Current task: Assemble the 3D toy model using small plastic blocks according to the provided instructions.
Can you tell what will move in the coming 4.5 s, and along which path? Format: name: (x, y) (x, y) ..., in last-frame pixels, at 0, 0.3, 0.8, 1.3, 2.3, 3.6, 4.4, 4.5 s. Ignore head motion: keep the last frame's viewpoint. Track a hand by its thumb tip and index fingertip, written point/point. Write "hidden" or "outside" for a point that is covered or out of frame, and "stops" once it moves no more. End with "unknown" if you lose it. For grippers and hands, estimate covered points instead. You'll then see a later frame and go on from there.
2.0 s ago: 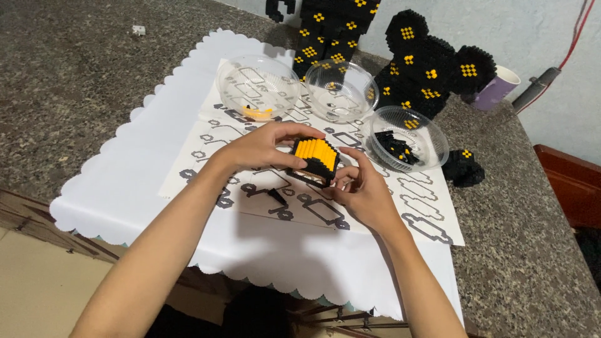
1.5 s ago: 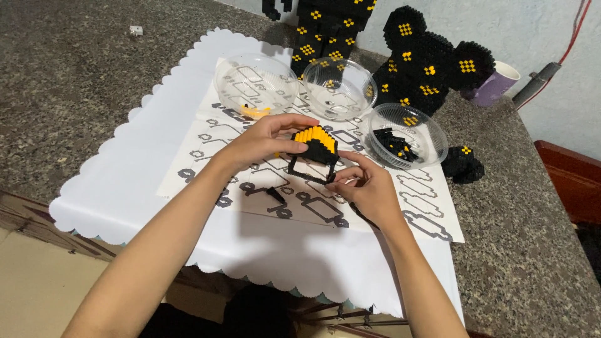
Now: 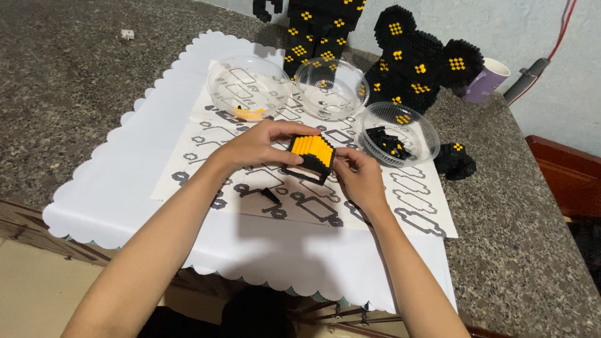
yellow and black block roof: (311, 152) (310, 153) (312, 153) (311, 153) (312, 153) (325, 138) (316, 145) (314, 145)
black block frame with posts: (307, 175) (306, 175) (310, 176) (306, 175) (306, 174) (315, 158) (306, 173) (305, 171)
left hand: (303, 165)/(319, 132) (302, 166)/(317, 133) (297, 182)/(319, 132) (291, 177)/(302, 133) (290, 184)/(314, 127) (305, 169)/(316, 125) (306, 155)/(305, 126) (305, 155)/(305, 128)
right hand: (332, 161)/(328, 151) (333, 161)/(329, 152) (336, 166)/(336, 150) (314, 174)/(329, 143) (316, 175)/(332, 143) (336, 161)/(345, 136) (307, 187)/(337, 139) (317, 182)/(340, 143)

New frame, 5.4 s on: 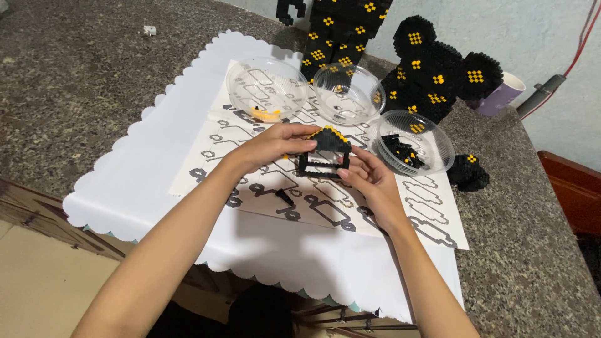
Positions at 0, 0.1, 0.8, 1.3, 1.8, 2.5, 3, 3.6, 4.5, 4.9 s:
black block frame with posts: (323, 167) (324, 167) (323, 168) (324, 168) (324, 168) (324, 170) (323, 171) (334, 166) (335, 167) (332, 171)
left hand: (323, 146)/(324, 132) (321, 142)/(323, 131) (317, 155)/(320, 135) (314, 149)/(317, 137) (312, 141)/(316, 135) (311, 154)/(316, 138) (309, 159)/(317, 138) (301, 165)/(321, 132) (309, 167)/(333, 131) (307, 165)/(334, 131)
right hand: (339, 174)/(349, 148) (338, 173)/(349, 147) (339, 171)/(348, 148) (343, 168)/(349, 151) (344, 171)/(350, 152) (344, 170)/(348, 150) (336, 177)/(349, 151) (328, 180)/(355, 146) (319, 183)/(354, 142) (323, 186)/(350, 142)

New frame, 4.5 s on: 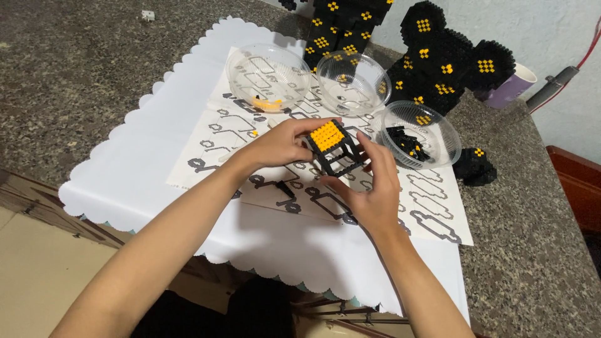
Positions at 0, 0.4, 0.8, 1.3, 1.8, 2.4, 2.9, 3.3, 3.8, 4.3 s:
yellow and black block roof: (327, 137) (327, 138) (327, 140) (335, 135) (360, 124) (372, 118) stops
black block frame with posts: (340, 160) (337, 163) (333, 166) (338, 160) (357, 151) (366, 146) stops
left hand: (313, 160)/(338, 123) (311, 158)/(339, 122) (309, 156)/(338, 125) (321, 154)/(342, 115) (322, 123)/(334, 113) (339, 154)/(345, 157) (336, 153)/(346, 157) (332, 150)/(347, 153) stops
right hand: (323, 176)/(360, 134) (327, 179)/(356, 134) (329, 180)/(350, 137) (330, 175)/(354, 135) (342, 162)/(381, 129) (353, 156)/(395, 128) (352, 156)/(395, 127) (352, 156)/(394, 128) stops

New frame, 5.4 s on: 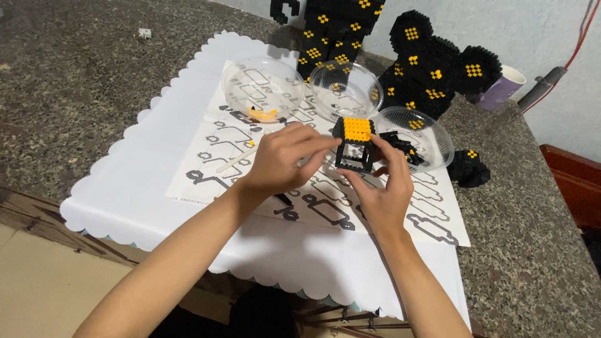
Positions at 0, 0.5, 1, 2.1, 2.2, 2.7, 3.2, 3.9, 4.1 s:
yellow and black block roof: (355, 130) (342, 138) (325, 133) (320, 142) stops
black block frame with posts: (355, 157) (342, 165) (346, 175) (352, 174) (352, 173) (351, 172) (351, 185) stops
left hand: (324, 146)/(338, 144) (343, 155)/(341, 126) (318, 153)/(328, 132) (277, 151)/(283, 150) (263, 138)/(266, 136) (258, 146)/(259, 148) (339, 150)/(348, 150) (374, 158)/(379, 157) (367, 163)/(371, 162)
right hand: (340, 168)/(376, 137) (331, 177)/(362, 140) (333, 195)/(341, 157) (337, 188)/(339, 178) (340, 185)/(341, 179) (337, 181)/(343, 164) (352, 171)/(354, 150) (378, 166)/(374, 152) (373, 169)/(370, 156)

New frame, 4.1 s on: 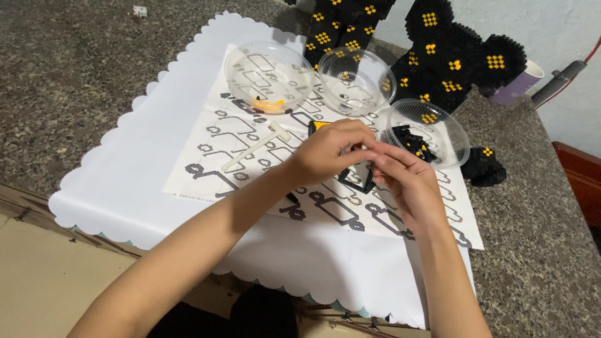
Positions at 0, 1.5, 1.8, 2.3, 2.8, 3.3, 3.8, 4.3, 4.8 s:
black block frame with posts: (357, 177) (368, 164) (366, 160) (366, 160) (366, 160) (366, 160) (366, 160) (366, 160) (371, 159)
left hand: (373, 153)/(378, 153) (359, 171)/(354, 169) (363, 166)/(360, 165) (354, 168)/(355, 165) (354, 169)/(356, 167) (353, 168)/(355, 167) (355, 156)/(354, 156) (340, 109)/(346, 101) (340, 120)/(338, 117)
right hand: (378, 161)/(375, 146) (359, 193)/(363, 147) (363, 182)/(364, 148) (358, 181)/(353, 165) (358, 180)/(350, 177) (356, 182)/(349, 177) (353, 182)/(350, 176) (357, 181)/(351, 174) (356, 184)/(355, 166)

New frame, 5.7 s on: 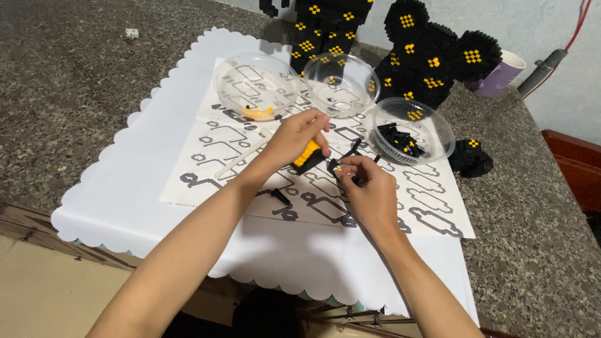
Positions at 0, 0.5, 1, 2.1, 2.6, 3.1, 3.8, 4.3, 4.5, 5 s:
yellow and black block roof: (308, 157) (299, 160) (302, 150) (311, 133) (311, 140) (308, 140) (304, 134) stops
tiny yellow block: (338, 170) (341, 167) (343, 164) (336, 169) (338, 170) (341, 173) (337, 178) (341, 177) (359, 160) (353, 171)
left hand: (329, 118)/(332, 130) (302, 94)/(315, 120) (307, 167)/(297, 141) (314, 154)/(300, 131) (317, 157)/(302, 138) (324, 146)/(314, 139) (325, 173)/(323, 165) (325, 172)/(322, 166) (325, 177)/(323, 169) (321, 172)/(321, 165)
right hand: (341, 177)/(343, 165) (344, 171)/(339, 163) (337, 177)/(339, 162) (331, 187)/(332, 166) (334, 186)/(333, 166) (338, 186)/(337, 168) (339, 185)/(335, 175) (340, 185)/(337, 170) (354, 168)/(355, 156) (350, 174)/(345, 167)

